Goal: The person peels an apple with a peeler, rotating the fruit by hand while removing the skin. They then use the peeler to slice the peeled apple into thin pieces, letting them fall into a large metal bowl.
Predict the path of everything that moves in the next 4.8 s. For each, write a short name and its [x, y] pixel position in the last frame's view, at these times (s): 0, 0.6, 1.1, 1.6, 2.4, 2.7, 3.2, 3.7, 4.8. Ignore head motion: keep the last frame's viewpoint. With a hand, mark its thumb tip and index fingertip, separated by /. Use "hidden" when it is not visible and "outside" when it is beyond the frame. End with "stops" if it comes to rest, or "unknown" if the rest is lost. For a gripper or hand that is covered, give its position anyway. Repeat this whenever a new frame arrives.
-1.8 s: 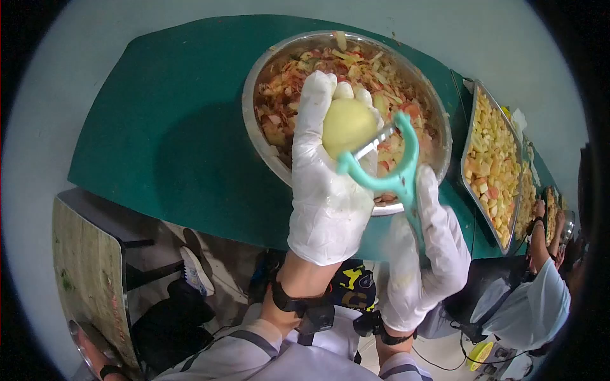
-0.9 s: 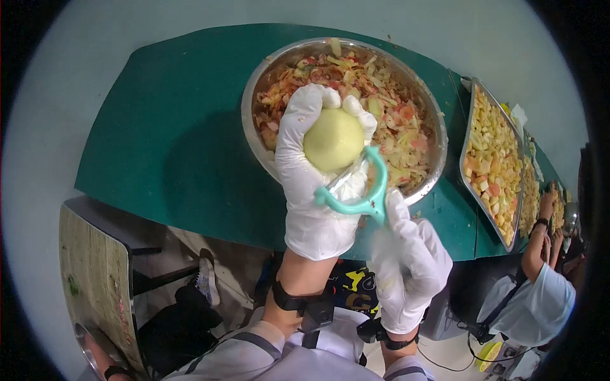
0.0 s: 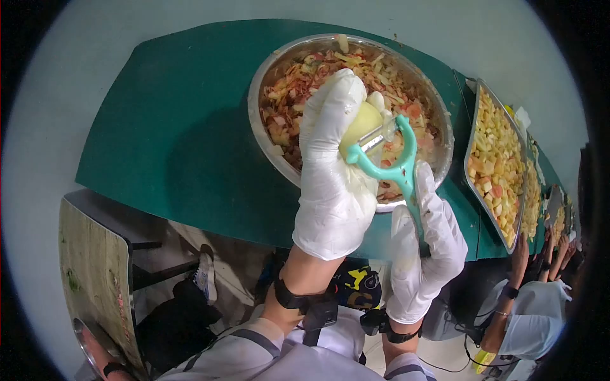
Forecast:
peeled apple: [360, 129] [364, 125] [358, 119] [369, 118] [351, 121] [364, 114] [363, 110] [360, 108] [357, 114]
teal Y-shaped peeler: [402, 174] [405, 183] [414, 180] [408, 164] [390, 172] [413, 168] [407, 165] [430, 178] [431, 182]
left hand: [338, 97]/[344, 82] [339, 91]/[338, 76] [324, 93]/[338, 77] [344, 89]/[370, 78] [319, 93]/[340, 78] [315, 90]/[345, 69] [326, 91]/[341, 64] [265, 104]/[334, 65] [284, 102]/[329, 63]
right hand: [403, 212]/[423, 175] [407, 223]/[426, 179] [417, 216]/[436, 175] [406, 207]/[431, 169] [390, 211]/[411, 176] [408, 208]/[433, 169] [405, 203]/[426, 171] [424, 211]/[443, 181] [428, 212]/[448, 185]

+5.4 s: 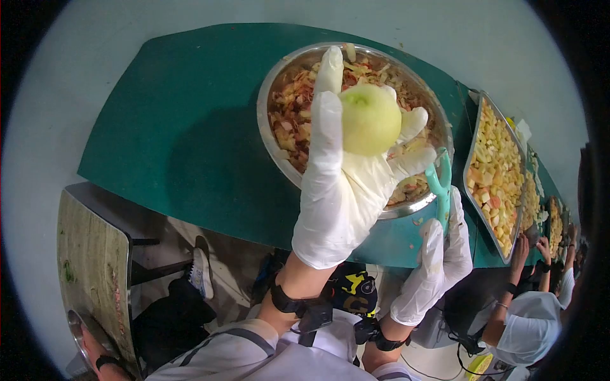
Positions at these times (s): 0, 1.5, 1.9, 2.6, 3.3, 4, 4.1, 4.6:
peeled apple: [369, 120] [355, 164] [347, 153] [362, 146] [380, 159] [373, 162] [365, 158] [363, 164]
teal Y-shaped peeler: [442, 191] [439, 197] [422, 211] [417, 221] [407, 222] [403, 228] [391, 223] [409, 225]
left hand: [323, 104]/[340, 64] [343, 134]/[368, 102] [322, 115]/[354, 101] [326, 108]/[368, 96] [361, 136]/[374, 102] [351, 106]/[365, 111] [341, 107]/[356, 111] [337, 112]/[350, 115]
right hand: [437, 220]/[455, 197] [428, 228]/[449, 203] [411, 243]/[440, 211] [407, 254]/[435, 227] [412, 261]/[436, 220] [402, 258]/[424, 220] [395, 261]/[413, 225] [403, 264]/[425, 225]

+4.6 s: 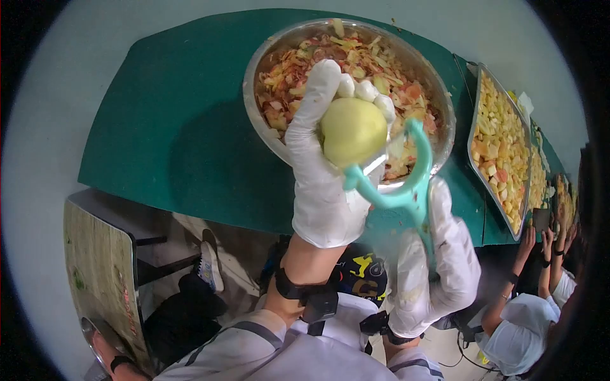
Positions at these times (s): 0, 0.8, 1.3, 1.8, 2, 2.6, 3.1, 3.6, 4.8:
peeled apple: [354, 131] [366, 127] [354, 126] [356, 128] [347, 124] [338, 118] [343, 121] [365, 130] [353, 112]
teal Y-shaped peeler: [412, 197] [408, 171] [393, 187] [390, 198] [398, 195] [378, 185] [393, 182] [427, 123] [381, 192]
left hand: [318, 77]/[334, 80] [343, 79]/[343, 81] [298, 76]/[321, 74] [317, 86]/[327, 70] [298, 82]/[308, 68] [304, 70]/[313, 69] [306, 78]/[326, 75] [321, 85]/[351, 69] [310, 80]/[320, 63]
right hand: [408, 241]/[430, 197] [405, 221]/[429, 174] [400, 234]/[420, 190] [388, 247]/[409, 204] [405, 235]/[428, 190] [389, 227]/[404, 181] [399, 221]/[418, 172] [423, 172]/[445, 132] [388, 243]/[408, 190]

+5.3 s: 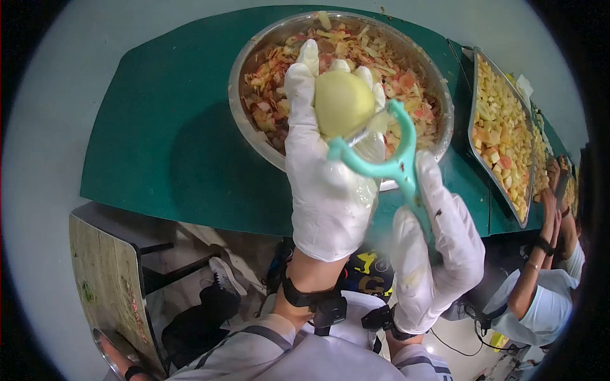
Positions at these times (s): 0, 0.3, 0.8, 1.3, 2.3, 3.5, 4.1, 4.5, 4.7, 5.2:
peeled apple: [343, 104] [350, 95] [338, 94] [326, 90] [329, 89] [332, 81] [319, 81] [330, 94] [357, 81] [306, 55]
teal Y-shaped peeler: [400, 168] [402, 146] [387, 144] [373, 169] [369, 172] [387, 140] [377, 165] [402, 156] [430, 158] [446, 109]
left hand: [294, 89]/[317, 50] [294, 86]/[309, 48] [298, 85]/[301, 50] [285, 93]/[288, 55] [274, 85]/[274, 47] [282, 90]/[316, 48] [262, 80]/[301, 41] [286, 81]/[325, 63] [313, 66]/[347, 50] [267, 28]/[301, 21]
right hand: [404, 219]/[429, 161] [404, 201]/[425, 147] [399, 202]/[416, 146] [389, 221]/[400, 171] [388, 215]/[399, 166] [394, 194]/[416, 140] [386, 202]/[407, 156] [409, 199]/[430, 149] [450, 199]/[450, 161] [481, 147]/[461, 140]

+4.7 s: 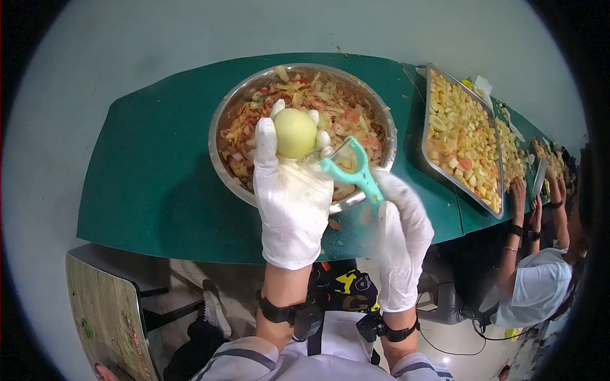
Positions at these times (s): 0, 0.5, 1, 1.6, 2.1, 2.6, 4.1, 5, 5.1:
peeled apple: [294, 133] [260, 117] [265, 117] [263, 126] [289, 128] [286, 131] [304, 138] [308, 134] [302, 133]
teal Y-shaped peeler: [362, 178] [373, 136] [347, 151] [327, 148] [368, 125] [368, 132] [349, 133] [360, 139] [385, 137]
left hand: [259, 131]/[287, 109] [230, 100]/[257, 87] [237, 106]/[265, 92] [245, 118]/[264, 100] [281, 121]/[293, 103] [265, 119]/[290, 100] [275, 120]/[299, 108] [270, 111]/[304, 104] [260, 119]/[302, 106]
right hand: [384, 206]/[381, 177] [404, 159]/[389, 158] [371, 166]/[357, 143] [363, 166]/[357, 152] [418, 131]/[410, 109] [419, 124]/[423, 114] [407, 121]/[407, 109] [411, 126]/[414, 109] [425, 131]/[422, 116]

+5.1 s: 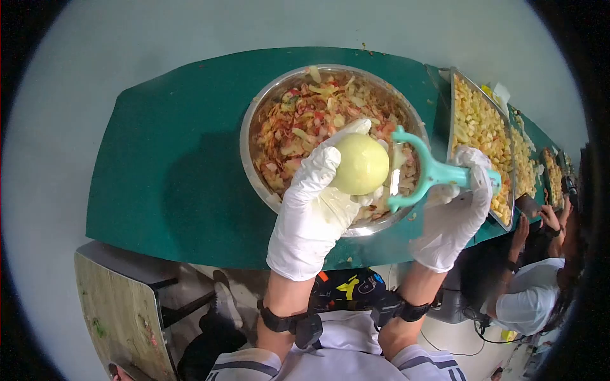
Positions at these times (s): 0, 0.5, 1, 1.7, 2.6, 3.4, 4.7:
peeled apple: [359, 164] [340, 154] [308, 152] [306, 153] [309, 155] [312, 157] [352, 187]
teal Y-shaped peeler: [434, 171] [435, 155] [427, 128] [437, 129] [478, 160] [424, 182] [424, 216]
left hand: [323, 150]/[355, 128] [308, 140]/[337, 121] [276, 141]/[297, 117] [275, 143]/[295, 121] [275, 144]/[297, 122] [278, 142]/[309, 119] [333, 162]/[353, 140]
right hand: [472, 174]/[469, 156] [487, 158]/[481, 137] [452, 110]/[449, 108] [454, 111]/[451, 108] [512, 150]/[497, 144] [484, 177]/[467, 160] [468, 231]/[478, 201]

